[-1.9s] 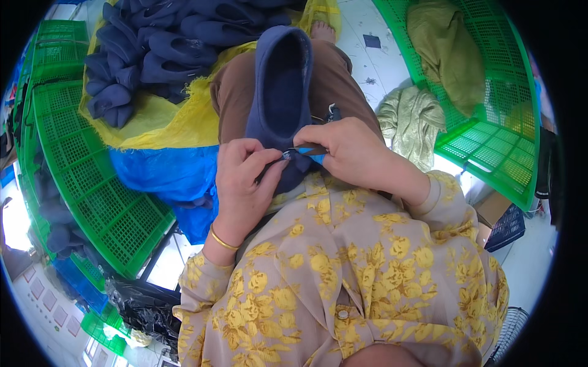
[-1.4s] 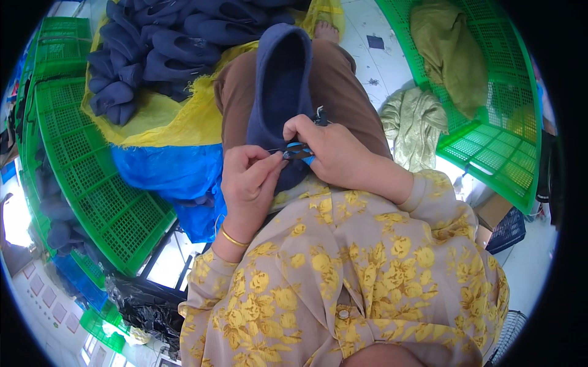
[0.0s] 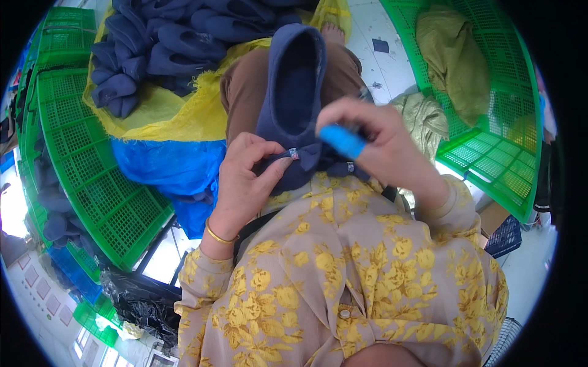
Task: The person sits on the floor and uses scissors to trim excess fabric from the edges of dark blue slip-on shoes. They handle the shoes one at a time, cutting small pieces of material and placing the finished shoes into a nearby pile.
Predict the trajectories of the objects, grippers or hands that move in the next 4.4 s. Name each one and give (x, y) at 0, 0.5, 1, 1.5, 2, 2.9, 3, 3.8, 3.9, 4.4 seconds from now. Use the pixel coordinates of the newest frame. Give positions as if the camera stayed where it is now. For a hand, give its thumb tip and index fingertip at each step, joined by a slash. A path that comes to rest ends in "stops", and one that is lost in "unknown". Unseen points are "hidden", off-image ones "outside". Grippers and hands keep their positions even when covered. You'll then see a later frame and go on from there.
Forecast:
dark blue slip-on shoe with bow: (292, 106) (290, 108) (289, 108) (289, 105) (289, 103) (299, 83) (299, 74) (312, 135) (314, 138) (285, 139)
small black thread scissors: (354, 133) (318, 170) (312, 174) (300, 173) (304, 168) (288, 141) (299, 125) (437, 150) (424, 158) (418, 179)
left hand: (284, 161)/(280, 154) (282, 166)/(277, 159) (283, 167)/(276, 162) (284, 169)/(277, 163) (284, 174)/(279, 163) (289, 170)/(291, 161) (289, 170)/(290, 160) (311, 130)/(299, 127) (301, 124)/(291, 119) (294, 84)/(292, 90)
right hand: (330, 136)/(322, 128) (325, 174)/(318, 164) (317, 177)/(317, 165) (311, 176)/(308, 161) (315, 172)/(303, 153) (290, 135)/(276, 125) (288, 123)/(279, 112) (401, 154)/(396, 143) (386, 164)/(380, 154) (397, 181)/(392, 174)

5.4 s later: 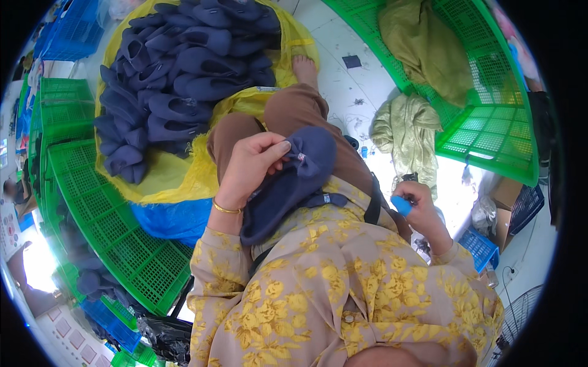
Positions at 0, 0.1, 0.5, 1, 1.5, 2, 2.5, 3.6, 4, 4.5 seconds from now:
dark blue slip-on shoe with bow: (287, 185) (287, 187) (289, 185) (297, 188) (296, 188) (299, 187) (306, 177) (304, 188) stops
small black thread scissors: (409, 197) (413, 195) (376, 200) (362, 209) (377, 211) (380, 205) (421, 197) (342, 181) stops
left hand: (285, 141)/(289, 147) (287, 141)/(289, 149) (288, 141)/(288, 146) (290, 132)/(285, 150) (293, 136)/(286, 151) (298, 136)/(288, 150) (318, 182)/(311, 165) (303, 167)/(300, 163) stops
right hand: (391, 200)/(397, 201) (391, 197)/(400, 201) (333, 217)/(365, 206) (331, 225)/(358, 213) (342, 230)/(371, 218) (343, 221)/(373, 212) (387, 192)/(409, 200) (330, 188)/(328, 186) (333, 188)/(329, 187) (328, 187)/(324, 184)

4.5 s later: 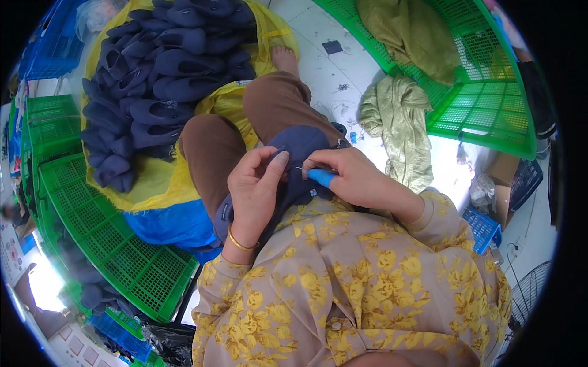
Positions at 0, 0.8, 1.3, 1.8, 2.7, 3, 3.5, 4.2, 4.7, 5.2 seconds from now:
small black thread scissors: (325, 168) (318, 172) (314, 168) (298, 159) (486, 130) (406, 271) (352, 318) (308, 170) (372, 120) (371, 123)
sewing needle with thread: (300, 168) (297, 167) (290, 162) (282, 156) hidden hidden hidden hidden hidden hidden
left hand: (282, 157)/(282, 153) (280, 154)/(280, 149) (279, 154)/(279, 144) (283, 161)/(276, 143) (283, 153)/(281, 153) (278, 152)/(275, 152) (294, 175)/(290, 175) (284, 170)/(283, 168) (275, 167)/(278, 166) (288, 164)/(273, 172)
right hand: (312, 176)/(308, 173) (318, 180)/(303, 168) (316, 177)/(305, 160) (297, 167)/(293, 147) (446, 130)/(423, 130) (377, 287)/(360, 294) (354, 309)/(318, 321) (307, 174)/(296, 165) (355, 123)/(350, 126) (355, 124)/(350, 127)

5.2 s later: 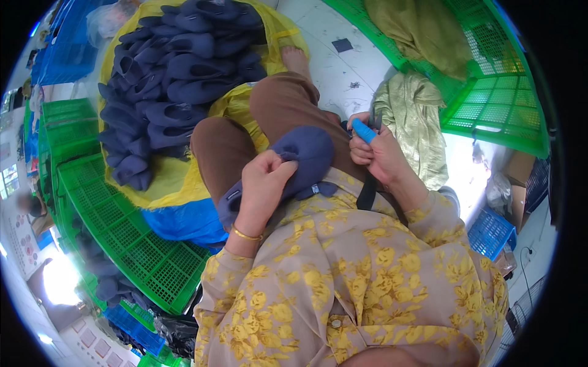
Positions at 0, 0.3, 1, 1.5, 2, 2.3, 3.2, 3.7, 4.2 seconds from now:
dark blue slip-on shoe with bow: (290, 174) (296, 175) (282, 168) (284, 162) (288, 169) (293, 170) (298, 169) (293, 170) (290, 172)
small black thread scissors: (375, 122) (418, 133) (336, 183) (321, 161) (326, 156) (361, 117) (376, 114) (321, 158) (303, 158)
left hand: (293, 164)/(278, 172) (298, 162)/(282, 165) (294, 180)/(294, 177) (291, 179)/(291, 178) (290, 171)/(290, 169) (293, 172)/(291, 170) (293, 158)/(295, 155) (288, 154)/(284, 153) (288, 155)/(284, 155)
right hand: (358, 123)/(354, 127) (386, 138)/(379, 140) (329, 196)/(306, 190) (318, 170)/(306, 163) (310, 150)/(305, 145) (342, 118)/(336, 120) (356, 117)/(352, 112) (329, 169)/(328, 154) (320, 168)/(319, 158)

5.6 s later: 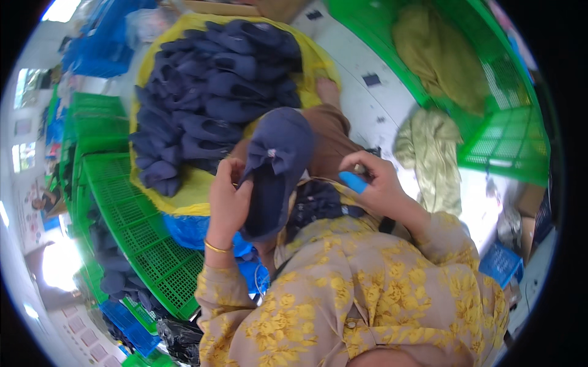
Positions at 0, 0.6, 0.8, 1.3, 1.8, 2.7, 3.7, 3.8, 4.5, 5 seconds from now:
dark blue slip-on shoe with bow: (274, 172) (244, 195) (243, 200) (257, 191) (250, 191) (214, 239) hidden hidden hidden hidden
small black thread scissors: (362, 172) (267, 185) (271, 181) (287, 161) (283, 165) (361, 111) (344, 133) (342, 150) (344, 192) (344, 194)
left hand: (249, 177)/(246, 169) (229, 197)/(228, 199) (212, 197)/(214, 200) (235, 200)/(228, 195) (295, 239)/(280, 231) (229, 243)/(220, 243) (44, 264)/(17, 251) (109, 237)/(87, 217) (308, 212)/(301, 196) (316, 197)/(308, 179)
right hand: (342, 178)/(342, 169) (270, 188)/(260, 176) (267, 193)/(257, 183) (277, 175)/(272, 163) (274, 175)/(269, 166) (351, 115)/(353, 113) (337, 135)/(337, 135) (335, 153)/(335, 151) (343, 202)/(339, 187) (341, 201)/(338, 190)

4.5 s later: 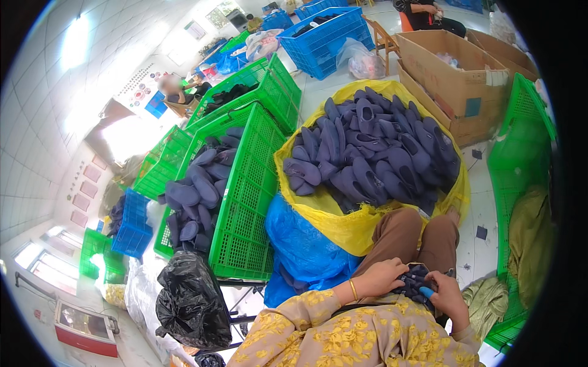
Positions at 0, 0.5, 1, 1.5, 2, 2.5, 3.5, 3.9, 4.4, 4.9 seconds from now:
small black thread scissors: (431, 286) (429, 288) (442, 278) (446, 270) (452, 253) (449, 256) (455, 257) stops
bunch of plain dark blue slip-on shoes: (363, 183) (363, 183) (363, 183) (363, 183) (363, 183) (361, 183) (365, 191) (338, 198) (316, 266) (336, 255)
left hand: (401, 283)/(406, 269) (413, 277)/(417, 263) (421, 292)/(418, 280) (417, 290)/(421, 284) (357, 156)/(354, 150) (375, 204)/(374, 196) (362, 197)/(354, 204) (333, 207)/(335, 206) (308, 274)/(306, 267) (332, 259)/(326, 253)
right hand: (425, 292)/(430, 281) (424, 291)/(428, 283) (434, 277)/(437, 273) (440, 268)/(441, 267) (448, 249)/(450, 245) (446, 251)/(448, 246) (451, 251)/(452, 251) stops

